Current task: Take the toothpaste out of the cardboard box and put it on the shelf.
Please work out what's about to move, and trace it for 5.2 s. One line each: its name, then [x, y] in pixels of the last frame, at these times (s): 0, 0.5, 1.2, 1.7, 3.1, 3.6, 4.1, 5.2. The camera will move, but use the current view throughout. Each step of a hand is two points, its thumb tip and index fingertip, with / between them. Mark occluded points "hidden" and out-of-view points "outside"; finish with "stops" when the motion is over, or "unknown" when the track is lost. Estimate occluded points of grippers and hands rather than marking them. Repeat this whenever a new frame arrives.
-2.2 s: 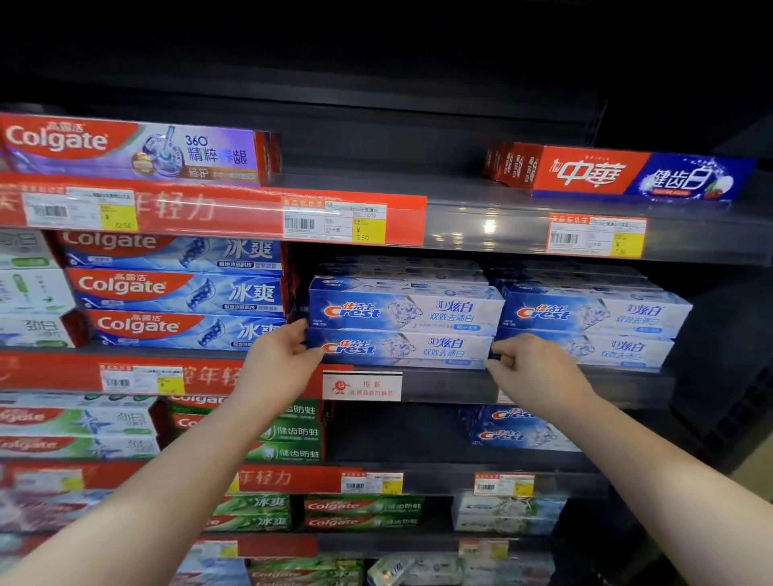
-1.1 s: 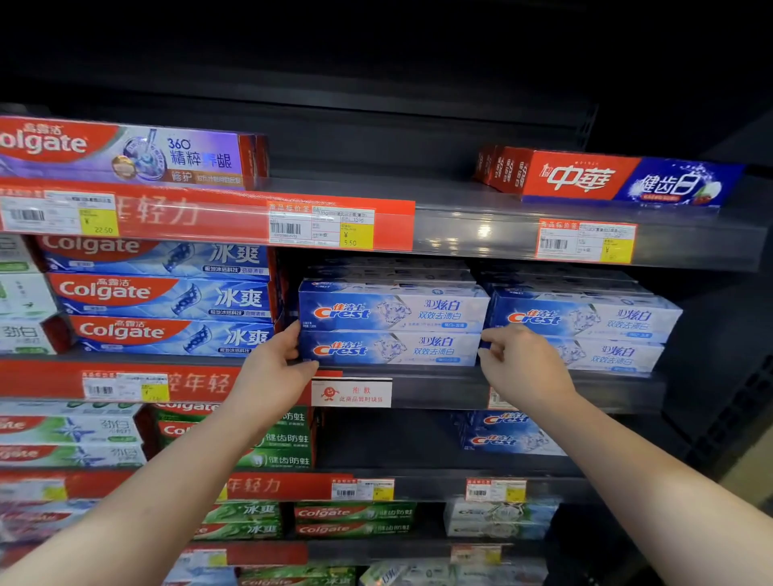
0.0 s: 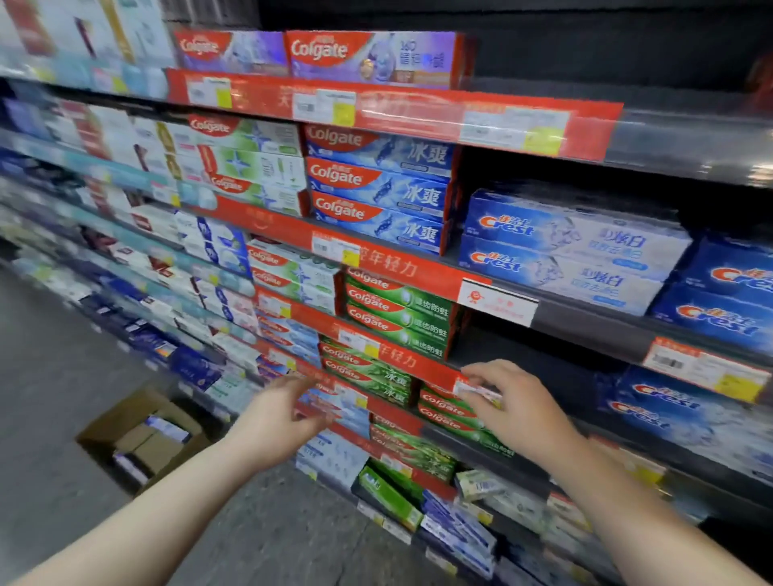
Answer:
blue and white Crest toothpaste box: [130, 468] [130, 468] [130, 468] [130, 468] [123, 463] [130, 467] [130, 460] [2, 362]
blue and white Crest toothpaste box: [168, 429] [168, 429] [168, 429] [168, 429] [168, 429] [168, 431] [162, 436] [51, 320]
left hand: [339, 414]/[320, 376] outside/[1, 480] outside outside [117, 434]/[134, 416] [142, 432]/[160, 410] [143, 429]/[155, 419] [12, 312]/[32, 295]
right hand: [458, 388]/[452, 365] [141, 439]/[154, 413] outside/[15, 402] [41, 352]/[53, 348] [123, 469]/[136, 463] [134, 479]/[149, 464] [138, 466]/[150, 457] outside

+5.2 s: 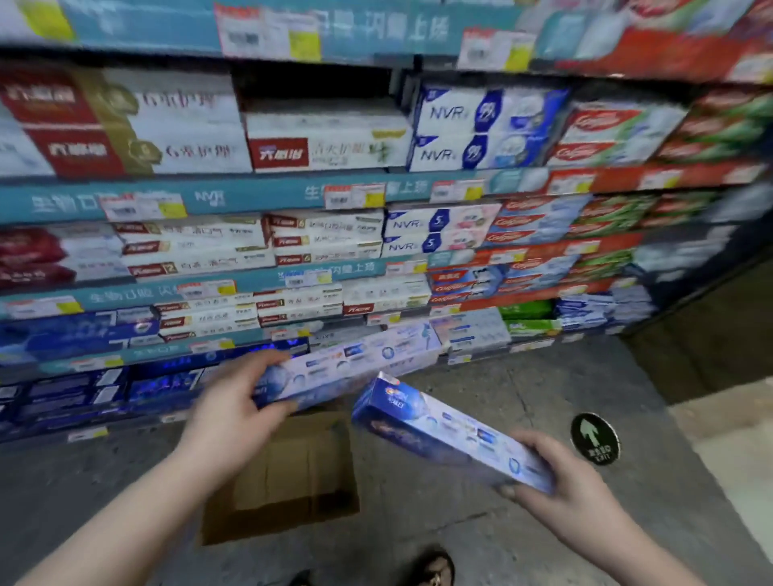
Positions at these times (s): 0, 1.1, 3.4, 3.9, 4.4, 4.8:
blue and white Crest toothpaste box: [453, 435] outside outside outside outside outside
blue and white Crest toothpaste box: [350, 365] outside hidden hidden outside outside
left hand: [293, 399]/[289, 354] outside unknown
right hand: [500, 495]/[493, 437] outside outside outside outside outside

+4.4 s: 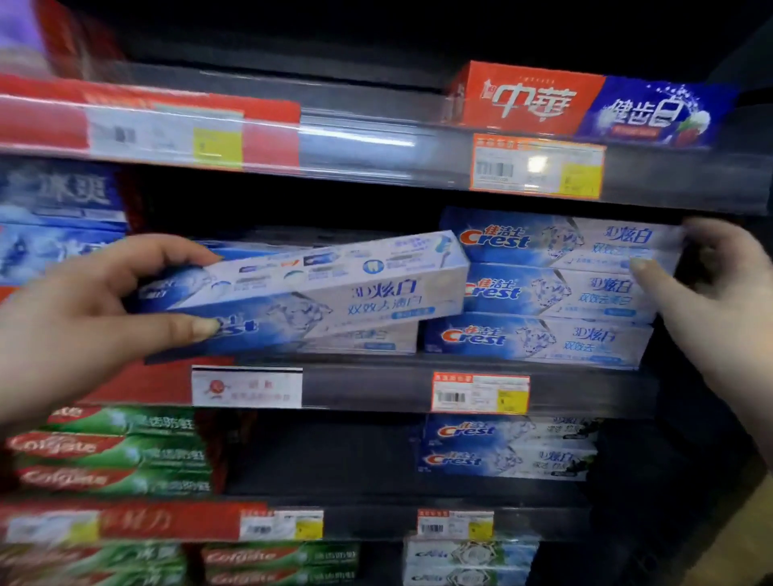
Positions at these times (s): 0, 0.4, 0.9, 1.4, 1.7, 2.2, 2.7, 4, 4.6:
blue and white Crest toothpaste box: [302, 294] [259, 235] [305, 235] [311, 225] [302, 222] [291, 222] stops
left hand: [219, 321]/[235, 258] [191, 258]/[191, 204] [228, 222]/[236, 165] [239, 207]/[216, 172] [228, 244]/[193, 204] [226, 268]/[187, 207] [224, 291]/[191, 223] [286, 339]/[254, 263] [488, 342]/[437, 272]
right hand: [626, 253]/[663, 217] [493, 288]/[487, 261] [419, 283]/[423, 226] [419, 283]/[424, 227] [420, 280]/[406, 227] [414, 278]/[388, 236] [415, 298]/[392, 240] [473, 346]/[467, 295] [632, 340]/[654, 292]

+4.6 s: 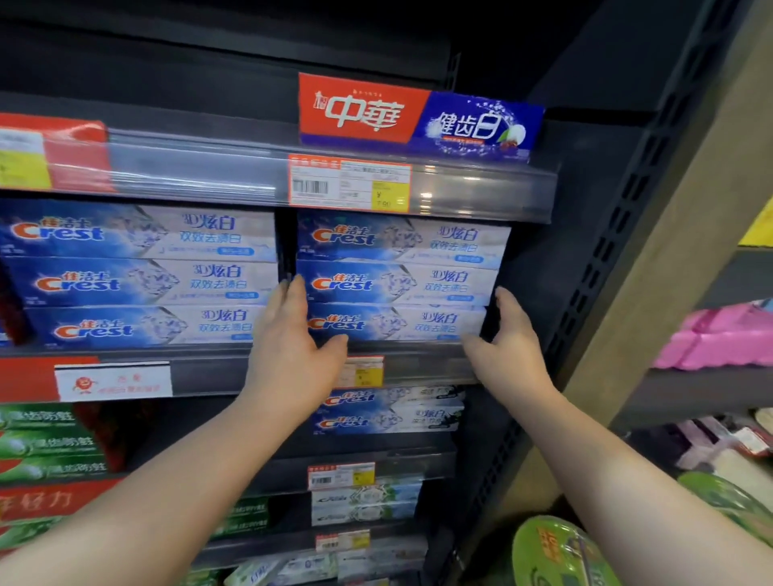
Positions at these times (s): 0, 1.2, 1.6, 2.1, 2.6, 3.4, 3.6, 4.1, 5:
left hand: [341, 332]/[300, 269] [335, 332]/[304, 274] [337, 324]/[320, 266] [353, 282]/[337, 223] [342, 295]/[309, 236] [337, 302]/[309, 243] [336, 304]/[309, 245] [323, 318]/[292, 255] [79, 340]/[26, 284]
right hand: [466, 324]/[494, 280] [469, 332]/[476, 281] [468, 315]/[503, 271] [470, 296]/[492, 244] [473, 297]/[497, 247] [478, 308]/[479, 258] [478, 309]/[480, 259] [467, 305]/[497, 256] [234, 368]/[235, 327]

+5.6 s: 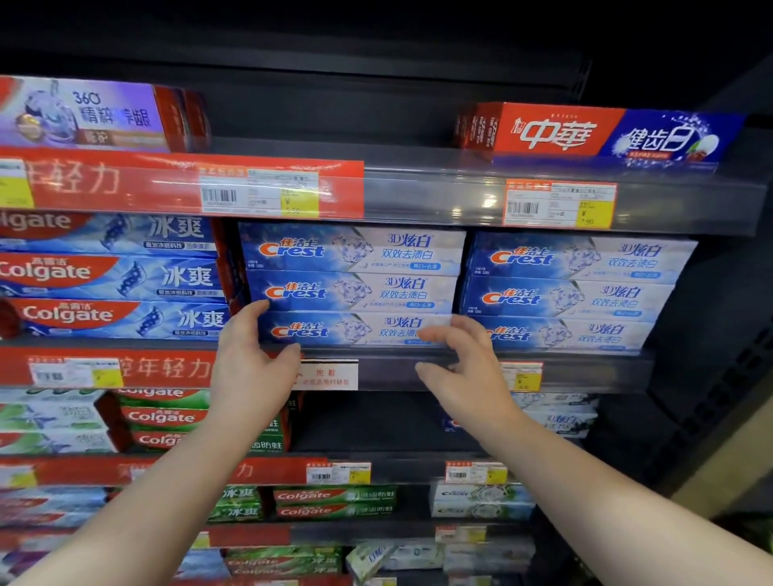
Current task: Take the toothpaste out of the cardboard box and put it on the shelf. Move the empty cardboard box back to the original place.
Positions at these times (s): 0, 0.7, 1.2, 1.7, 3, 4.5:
left hand: [295, 340]/[270, 293] [279, 315]/[247, 267] [284, 295]/[263, 251] [297, 302]/[272, 254] unknown
right hand: [414, 364]/[411, 334] [429, 327]/[428, 290] [422, 306]/[423, 266] [432, 311]/[433, 268] outside outside

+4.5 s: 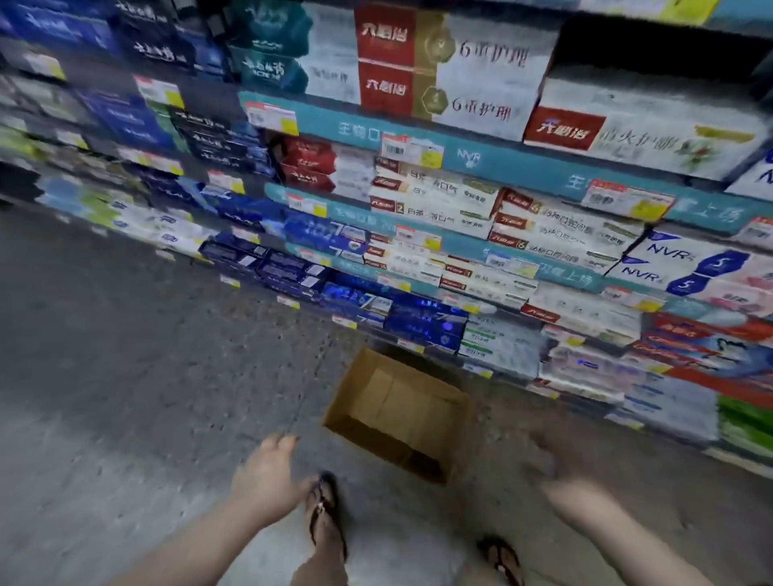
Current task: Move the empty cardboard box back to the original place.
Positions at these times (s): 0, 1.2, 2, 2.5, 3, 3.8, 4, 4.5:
open brown cardboard box: [399, 413] [398, 408] [362, 414] [200, 356] outside outside outside outside
left hand: [321, 466]/[294, 428] [354, 403]/[342, 378] [307, 403]/[288, 385] [81, 381]/[45, 380] outside outside outside outside
right hand: [521, 471]/[528, 428] [444, 437]/[462, 434] [418, 422]/[440, 411] [287, 324]/[323, 292] outside outside outside outside

